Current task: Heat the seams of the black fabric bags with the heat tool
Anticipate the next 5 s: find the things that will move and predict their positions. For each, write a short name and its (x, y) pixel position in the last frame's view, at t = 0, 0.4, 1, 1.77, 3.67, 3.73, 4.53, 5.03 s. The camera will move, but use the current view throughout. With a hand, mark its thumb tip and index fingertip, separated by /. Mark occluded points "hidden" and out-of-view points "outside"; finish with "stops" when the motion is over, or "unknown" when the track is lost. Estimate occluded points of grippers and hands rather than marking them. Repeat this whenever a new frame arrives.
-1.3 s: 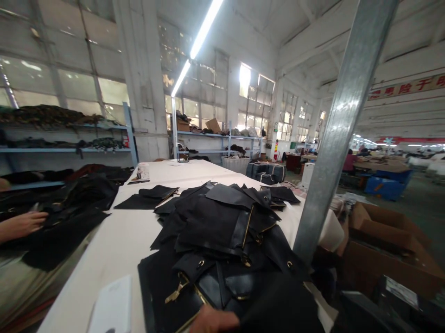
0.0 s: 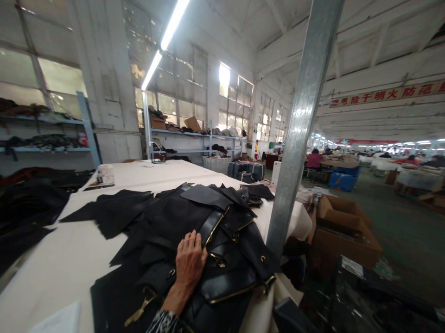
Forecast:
black handheld heat tool: hidden hidden (229, 302) (228, 312) (263, 276) (259, 275) (242, 268) (248, 271)
black fabric bag with gold zipper: (186, 223) (183, 227) (179, 244) (172, 280) (216, 297) (214, 300) (216, 314) (215, 323)
left hand: (203, 247)/(200, 235) (182, 250)/(183, 253) unknown

